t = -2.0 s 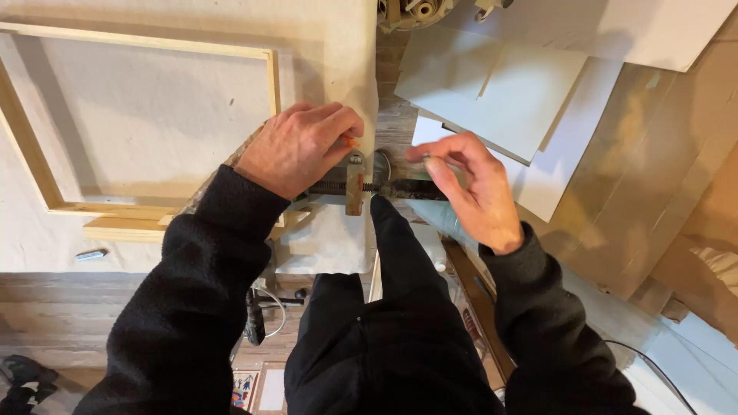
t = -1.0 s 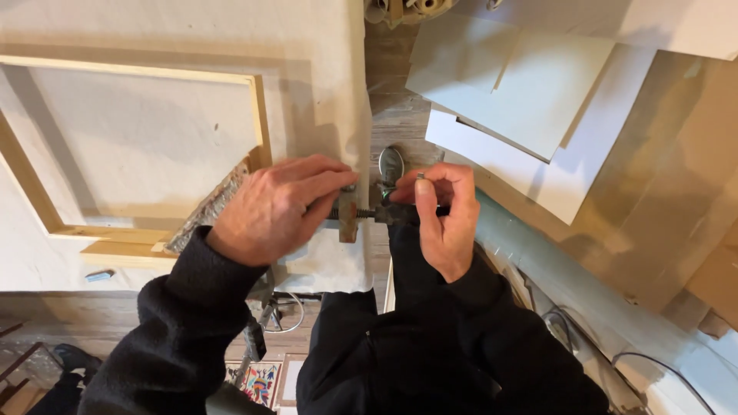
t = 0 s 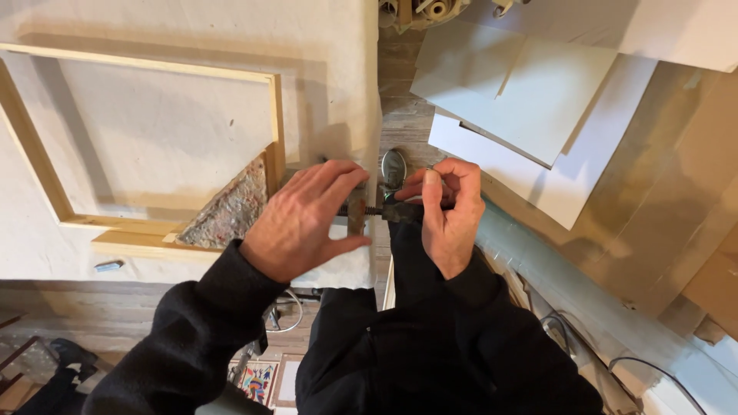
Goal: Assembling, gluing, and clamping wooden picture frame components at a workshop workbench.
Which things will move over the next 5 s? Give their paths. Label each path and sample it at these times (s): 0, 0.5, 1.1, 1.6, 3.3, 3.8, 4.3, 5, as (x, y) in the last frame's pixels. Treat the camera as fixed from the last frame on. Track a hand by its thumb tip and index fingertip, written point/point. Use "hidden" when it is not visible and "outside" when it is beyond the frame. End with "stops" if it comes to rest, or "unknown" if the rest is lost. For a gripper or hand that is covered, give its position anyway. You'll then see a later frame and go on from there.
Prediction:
metal corner clamp with black screw handles: (352, 210) (352, 204) (353, 204) (355, 201) (322, 202) stops
left hand: (366, 231)/(363, 171) (358, 240)/(356, 143) (361, 235)/(361, 144) (363, 237)/(354, 143) (284, 264)/(274, 252) (279, 264)/(267, 253) (286, 261)/(278, 251) (283, 259)/(274, 261)
right hand: (429, 173)/(437, 169) (430, 163)/(434, 157) (424, 162)/(430, 158) (413, 168)/(417, 162) unknown

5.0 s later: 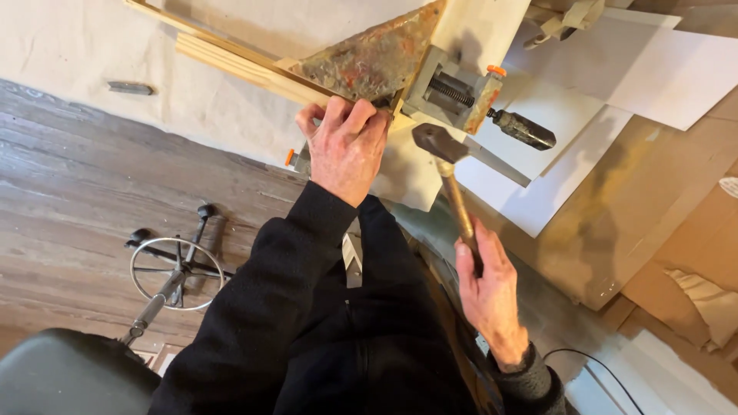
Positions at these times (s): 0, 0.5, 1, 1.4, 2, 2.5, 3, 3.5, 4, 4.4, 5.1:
wooden-handled hammer: (452, 190) (433, 179) (435, 174) (425, 175) (424, 173) (424, 173) (431, 171) (478, 202) (482, 250) (446, 187) (465, 195)
left hand: (383, 126)/(384, 119) (379, 125)/(380, 117) (377, 124)/(378, 116) (378, 122)/(377, 116) (375, 124)/(376, 119) (375, 124)/(376, 121) (375, 123)/(374, 123) (378, 117)/(376, 113) (389, 136)/(396, 48) (385, 135)/(392, 47) (385, 134)/(389, 47)
right hand: (463, 243)/(473, 213) (442, 240)/(455, 207) (441, 237)/(456, 206) (434, 235)/(448, 203) (436, 235)/(450, 203) (435, 235)/(448, 201) (434, 239)/(446, 207) (473, 274)/(485, 241) (476, 319)/(476, 303) (454, 266)/(461, 244) (456, 255)/(463, 240)

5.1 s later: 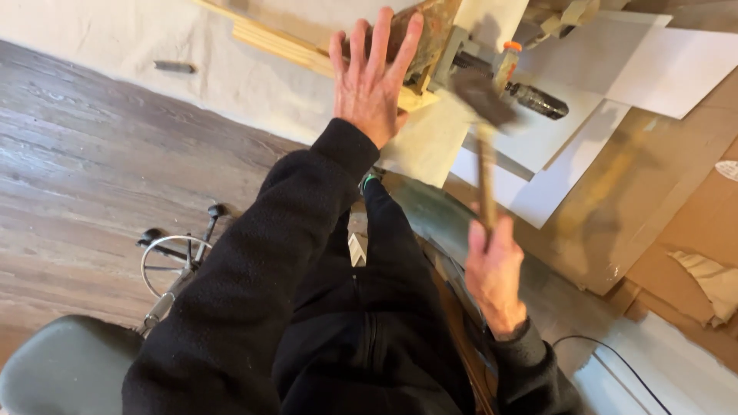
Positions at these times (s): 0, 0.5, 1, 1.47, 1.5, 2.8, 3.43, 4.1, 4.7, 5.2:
wooden-handled hammer: (485, 161) (479, 137) (505, 152) outside outside hidden hidden hidden hidden hidden
metal corner clamp with black screw handles: (470, 65) (470, 65) (470, 65) (470, 65) (470, 65) (458, 97) (466, 76) (466, 85) (465, 85) (484, 46)
left hand: (406, 107)/(416, 13) (400, 105)/(414, 10) (399, 110)/(412, 16) (413, 155)/(395, 78) (402, 160)/(379, 93) (346, 204)/(337, 222) (373, 220)/(359, 204) (329, 213)/(352, 225) (328, 209)/(344, 207) (522, 89)/(505, 38)
right hand: (479, 220)/(484, 206) (474, 214)/(482, 208) (496, 217)/(498, 203) (635, 6)/outside outside (528, 115)/(530, 134) (568, 74)/(542, 118) (534, 113)/(559, 90) (540, 114)/(546, 99) (534, 38)/(520, 30)

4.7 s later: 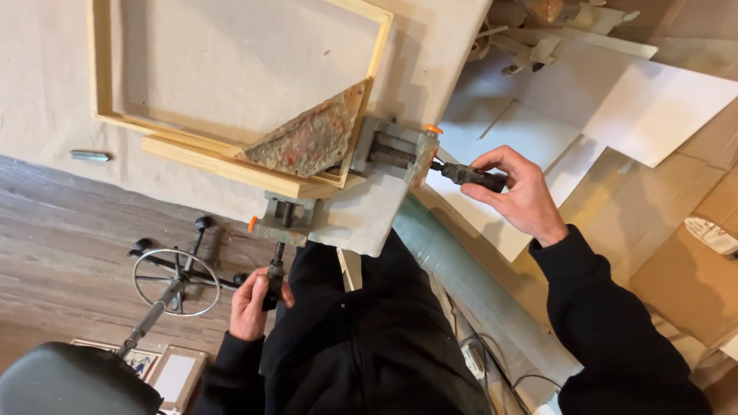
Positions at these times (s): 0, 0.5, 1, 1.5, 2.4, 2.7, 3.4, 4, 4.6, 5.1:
metal corner clamp with black screw handles: (392, 152) (389, 136) (385, 131) (388, 130) (384, 132) (384, 131) (406, 147) (416, 140) (377, 145) (377, 145)
left hand: (261, 278)/(281, 270) (440, 170)/(414, 125) (431, 138)/(418, 115) (429, 144)/(418, 120) (398, 180)/(409, 140) (399, 177)/(410, 138) (416, 179)/(430, 100) (419, 183)/(437, 83) (282, 208)/(284, 185) (282, 122)/(291, 99)
right hand: (467, 188)/(475, 169) (449, 119)/(436, 108) (439, 118)/(428, 108) (442, 137)/(430, 110) (405, 167)/(427, 110) (407, 167)/(426, 114) (407, 174)/(431, 118) (402, 183)/(444, 101) (469, 173)/(482, 143) (405, 205)/(413, 183)

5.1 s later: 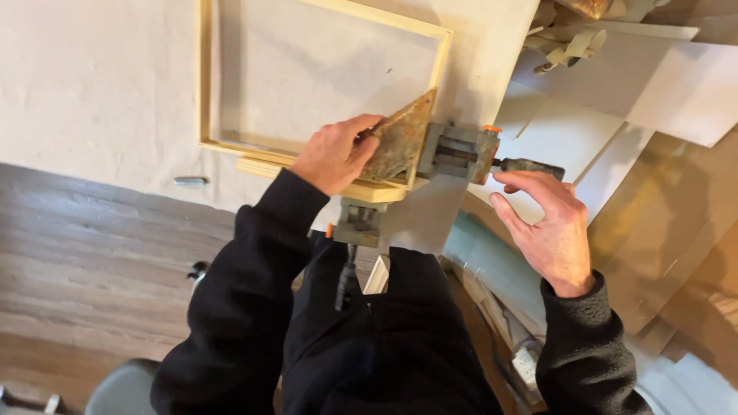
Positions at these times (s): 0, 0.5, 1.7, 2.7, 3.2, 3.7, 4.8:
rectangular wooden picture frame: (317, 83) (317, 83) (317, 83) (285, 45) (291, 26) (322, 79) (317, 65)
paint-stained triangular plate: (398, 138) (347, 84) (320, 87) (320, 87) (320, 87) (320, 87) (341, 72)
left hand: (373, 137)/(378, 116) (325, 84)/(338, 63) (263, 181)/(270, 154) (113, 70)/(107, 32) unknown
right hand: (494, 197)/(500, 176) (459, 142)/(464, 121) (464, 114)/(473, 103) (497, 42)/(486, 32) (246, 246)/(260, 216) (204, 171)/(214, 143) (447, 86)/(459, 76)

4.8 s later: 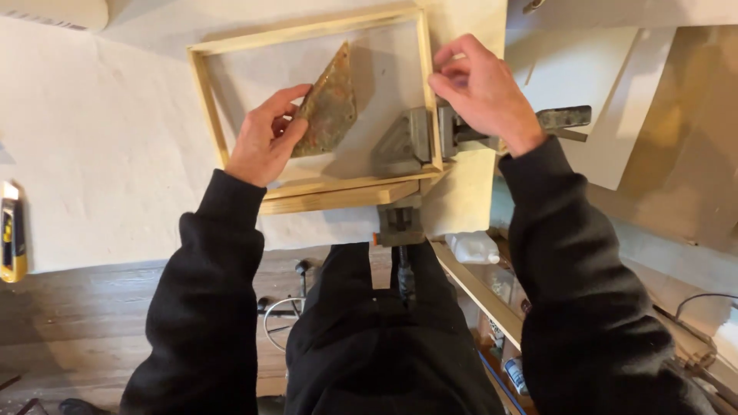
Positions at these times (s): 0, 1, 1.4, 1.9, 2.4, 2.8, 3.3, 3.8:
paint-stained triangular plate: (326, 110) (397, 128) (380, 159) (376, 164) (369, 165) (368, 163) (367, 157) (369, 143)
left hand: (302, 122)/(309, 90) (373, 143)/(380, 103) (358, 195)/(341, 129) (292, 207)/(316, 181) (293, 214)/(316, 183) (295, 216)/(314, 183) (303, 215)/(327, 202) (367, 215)/(390, 192)
right hand: (432, 80)/(440, 64) (432, 74)/(434, 53) (407, 184)/(366, 130) (410, 183)/(358, 151) (393, 152)/(355, 148) (397, 175)/(356, 146) (393, 168)/(381, 141) (392, 170)/(382, 145)

